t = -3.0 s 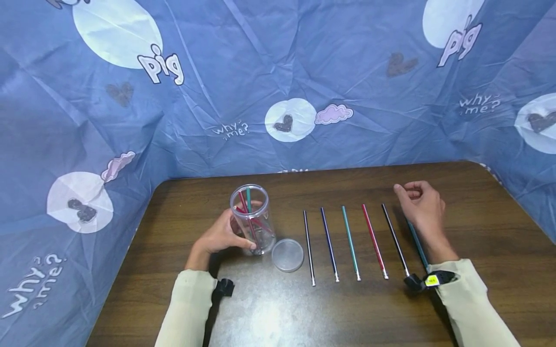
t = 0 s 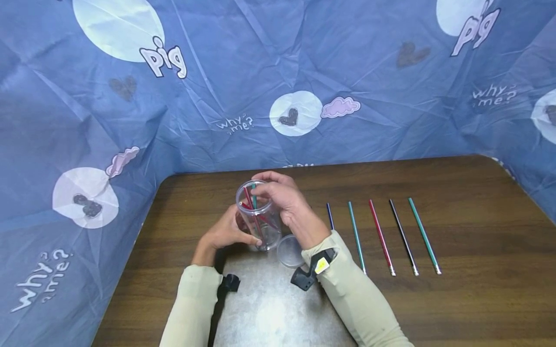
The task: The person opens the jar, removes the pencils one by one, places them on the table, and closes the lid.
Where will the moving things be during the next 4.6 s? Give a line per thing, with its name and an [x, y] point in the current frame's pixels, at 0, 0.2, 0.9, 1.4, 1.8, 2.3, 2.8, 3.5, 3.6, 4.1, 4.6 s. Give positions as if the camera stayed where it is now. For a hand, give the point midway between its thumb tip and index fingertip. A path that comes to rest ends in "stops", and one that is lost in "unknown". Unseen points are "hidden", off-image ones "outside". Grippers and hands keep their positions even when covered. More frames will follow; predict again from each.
red pencil: [258, 216] [258, 216] [258, 216] [258, 216] [258, 216] [258, 216] [258, 217] [258, 216] [258, 216] [256, 214] [258, 199]
right hand: [251, 187] [250, 186] [252, 184] [254, 183] [254, 181] [256, 182] [243, 194] [243, 203] [243, 203] [241, 194] [250, 171]

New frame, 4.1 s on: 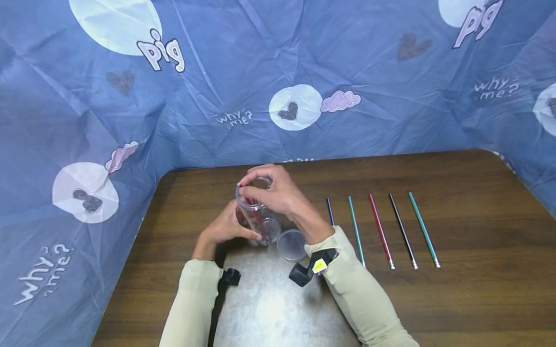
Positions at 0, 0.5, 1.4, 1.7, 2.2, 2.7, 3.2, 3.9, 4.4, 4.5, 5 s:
red pencil: [255, 208] [258, 193] [274, 168] [298, 158] [328, 164] [356, 178] [385, 189] [452, 203] [457, 208] [455, 209] [459, 218]
right hand: [240, 189] [249, 166] [291, 145] [321, 141] [344, 139] [364, 141] [390, 146] [449, 160] [450, 166] [449, 168] [443, 180]

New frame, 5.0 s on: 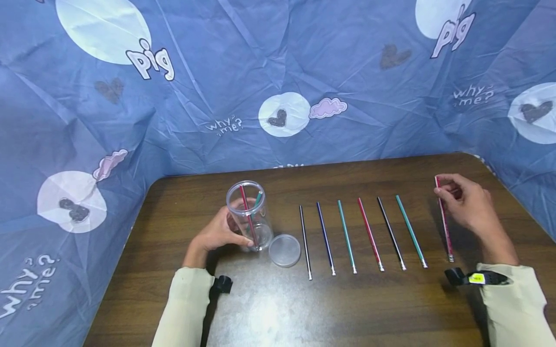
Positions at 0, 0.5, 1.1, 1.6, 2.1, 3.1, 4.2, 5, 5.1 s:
red pencil: [444, 219] [441, 229] [434, 232] [432, 232] [433, 232] [429, 228] stops
right hand: [427, 183] [418, 195] [409, 200] [408, 201] [409, 200] [416, 191] [394, 175] [350, 181] [341, 183]

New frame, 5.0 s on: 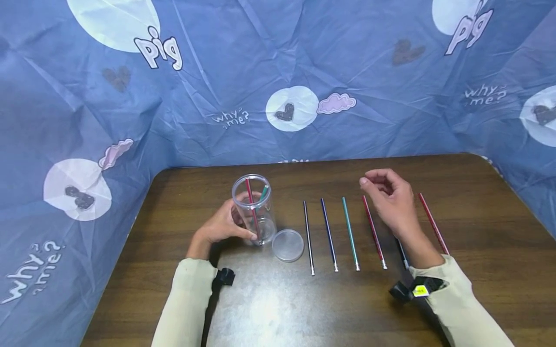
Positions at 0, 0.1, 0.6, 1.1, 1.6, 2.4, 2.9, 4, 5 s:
red pencil: [254, 208] [254, 208] [254, 208] [254, 208] [254, 208] [255, 211] [255, 209] [245, 205] [246, 192]
right hand: [357, 178] [347, 179] [303, 188] [278, 185] [258, 181] [248, 182] [243, 181] [241, 178] [241, 166]

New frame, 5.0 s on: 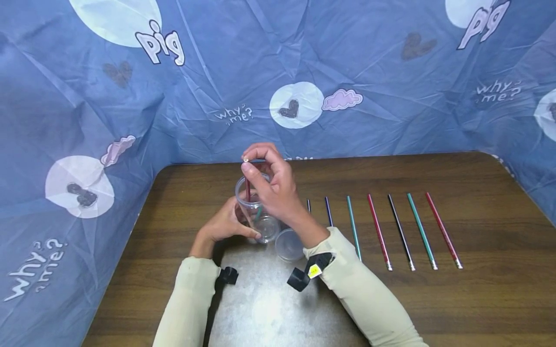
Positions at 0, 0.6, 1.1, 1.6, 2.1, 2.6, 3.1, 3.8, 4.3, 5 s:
red pencil: [248, 191] [260, 186] [265, 179] [270, 171] [276, 160] [291, 138] [336, 140] [401, 191] [438, 217] [469, 224]
right hand: [244, 165] [249, 161] [261, 146] [271, 135] [283, 117] [308, 81] [356, 85] [418, 150] [437, 169] [450, 178]

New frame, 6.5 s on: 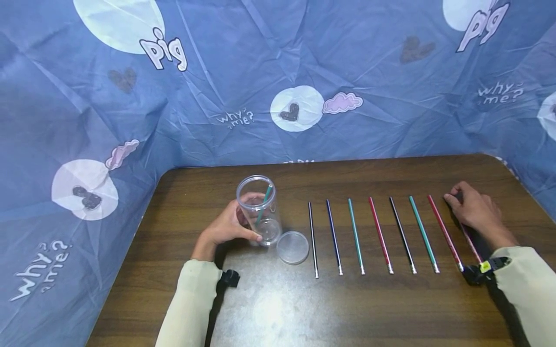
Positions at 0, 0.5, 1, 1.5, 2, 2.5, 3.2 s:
right hand: [439, 192] [467, 189] [473, 169] [403, 166] [335, 176] [295, 183] [269, 183]

